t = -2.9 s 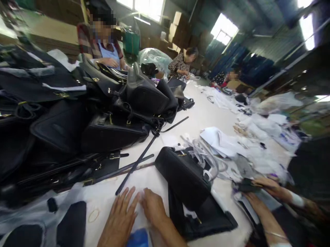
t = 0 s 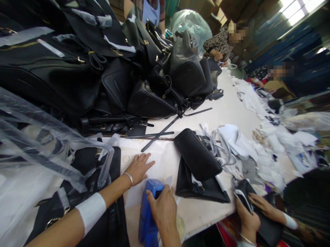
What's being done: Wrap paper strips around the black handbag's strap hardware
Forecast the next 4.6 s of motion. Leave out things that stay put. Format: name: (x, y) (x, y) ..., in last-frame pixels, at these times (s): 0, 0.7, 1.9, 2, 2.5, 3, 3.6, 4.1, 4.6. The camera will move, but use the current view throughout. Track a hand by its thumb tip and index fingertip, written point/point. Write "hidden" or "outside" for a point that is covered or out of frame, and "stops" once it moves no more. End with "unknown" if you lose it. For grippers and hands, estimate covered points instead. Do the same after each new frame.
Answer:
blue tape dispenser: (151, 211) (151, 212) (142, 220) stops
black handbag with gold zipper and buckles: (88, 202) (88, 202) (88, 202) (88, 202) (90, 221) outside outside outside outside
right hand: (152, 191)/(163, 189) (154, 195)/(163, 193) outside outside outside/(26, 233) outside outside outside outside

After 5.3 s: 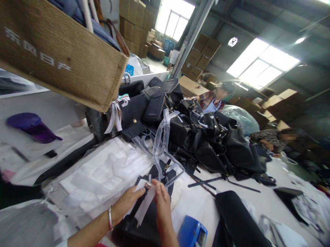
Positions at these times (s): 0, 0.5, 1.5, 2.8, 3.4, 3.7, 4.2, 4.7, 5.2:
white paper sheet: (144, 200) (142, 200) (148, 195) (153, 211) (153, 214) (151, 212) (150, 209) (152, 208) (153, 203)
black handbag with gold zipper and buckles: (143, 220) (144, 215) (148, 215) (169, 220) (166, 224) (164, 225) (162, 226) (156, 219) (155, 219)
left hand: (147, 188)/(152, 187) (149, 187)/(153, 192) (150, 192)/(152, 195) (163, 207)/(156, 197) (164, 209)/(158, 200) (162, 206)/(156, 197) (161, 204)/(155, 195) (161, 202)/(156, 199) (158, 201)/(156, 199)
right hand: (158, 186)/(154, 182) (150, 190)/(146, 192) (155, 192)/(152, 193) (162, 203)/(160, 202) outside outside outside (181, 246)/(174, 245) (162, 204)/(158, 204)

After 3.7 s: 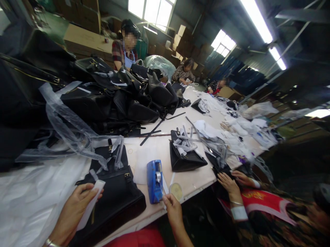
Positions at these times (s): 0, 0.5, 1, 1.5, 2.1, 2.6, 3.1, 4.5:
white paper sheet: (92, 203) (88, 202) (82, 202) (77, 199) (59, 223) (70, 206) (63, 217) (77, 206)
black handbag with gold zipper and buckles: (111, 197) (110, 199) (96, 203) (91, 206) (82, 211) (85, 215) (85, 216) (107, 202)
left hand: (100, 188)/(95, 185) (99, 187)/(93, 185) (95, 187)/(90, 189) (87, 191)/(87, 190) (74, 196)/(86, 194) (83, 195)/(82, 196) (61, 208)/(81, 204) (87, 203)/(89, 201)
right hand: (164, 196)/(164, 201) (162, 203)/(165, 209) (126, 196)/(123, 200) (97, 187)/(92, 191) (90, 191)/(83, 191) (83, 187)/(84, 194) (84, 199)/(81, 198) (161, 194)/(160, 196)

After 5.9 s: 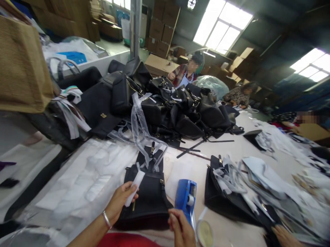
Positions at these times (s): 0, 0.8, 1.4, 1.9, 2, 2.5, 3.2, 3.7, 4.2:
white paper sheet: (135, 188) (129, 181) (130, 179) (139, 180) (139, 182) (182, 190) stops
white paper sheet: hidden hidden hidden hidden hidden (190, 168) (203, 154) (175, 179) (152, 182)
black handbag with gold zipper and buckles: (144, 197) (146, 197) (145, 196) (145, 195) (145, 194) (150, 177) (150, 177) (150, 177) (148, 200)
left hand: (138, 185)/(139, 187) (139, 192)/(142, 187) (134, 182)/(135, 188) (137, 182)/(136, 190) (134, 180)/(135, 184) (162, 179)/(163, 174) (185, 177)/(190, 174) (181, 172)/(180, 170) (156, 185)/(158, 174)
right hand: (167, 212)/(163, 209) (143, 190)/(142, 176) (133, 186)/(135, 174) (156, 182)/(153, 171) (173, 177)/(170, 169) (199, 166)/(200, 162) (212, 156)/(208, 156) (181, 165)/(179, 164) (165, 189)/(166, 188)

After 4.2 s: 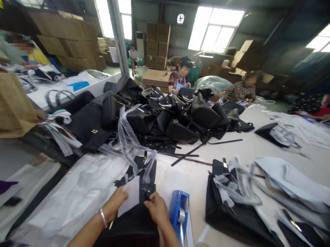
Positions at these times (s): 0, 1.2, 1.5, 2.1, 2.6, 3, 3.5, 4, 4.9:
white paper sheet: (129, 196) (149, 199) (149, 200) (151, 201) (156, 200) (155, 200) (155, 193) (154, 203) (157, 199)
black handbag with gold zipper and buckles: (133, 216) (135, 208) (134, 209) (132, 204) (129, 206) (129, 206) (130, 204) (130, 205) (126, 208)
left hand: (130, 199)/(137, 185) (154, 195)/(161, 185) (155, 197)/(162, 190) (158, 196)/(164, 189) (162, 191)/(164, 186) (161, 191)/(163, 186) (162, 191)/(164, 187) (162, 194)/(164, 203) (162, 192)/(164, 195)
right hand: (148, 203)/(149, 201) (159, 186)/(158, 182) (160, 186)/(160, 181) (163, 187)/(161, 185) (163, 186)/(161, 183) (166, 191)/(161, 186) (163, 190)/(160, 186) (161, 189)/(157, 191) (163, 189)/(158, 189)

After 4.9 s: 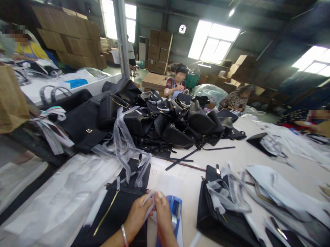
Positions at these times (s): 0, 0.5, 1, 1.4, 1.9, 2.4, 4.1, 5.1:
white paper sheet: (150, 204) (156, 207) (158, 202) (160, 205) (146, 213) (147, 214) (144, 216) (151, 208)
black handbag with gold zipper and buckles: (117, 213) (117, 213) (118, 213) (119, 213) (119, 222) (118, 219) (116, 218) (120, 210)
left hand: (155, 197)/(157, 200) (156, 202)/(160, 203) (154, 209)/(161, 198) (159, 215)/(164, 202) (158, 201)/(156, 201) (157, 203)/(154, 203) (155, 203)/(154, 205) (157, 203)/(158, 205)
right hand: (157, 194)/(151, 193) (160, 195)/(159, 202) (161, 193)/(161, 201) (163, 196)/(162, 202) (182, 218)/(181, 228) outside outside (164, 205)/(164, 191)

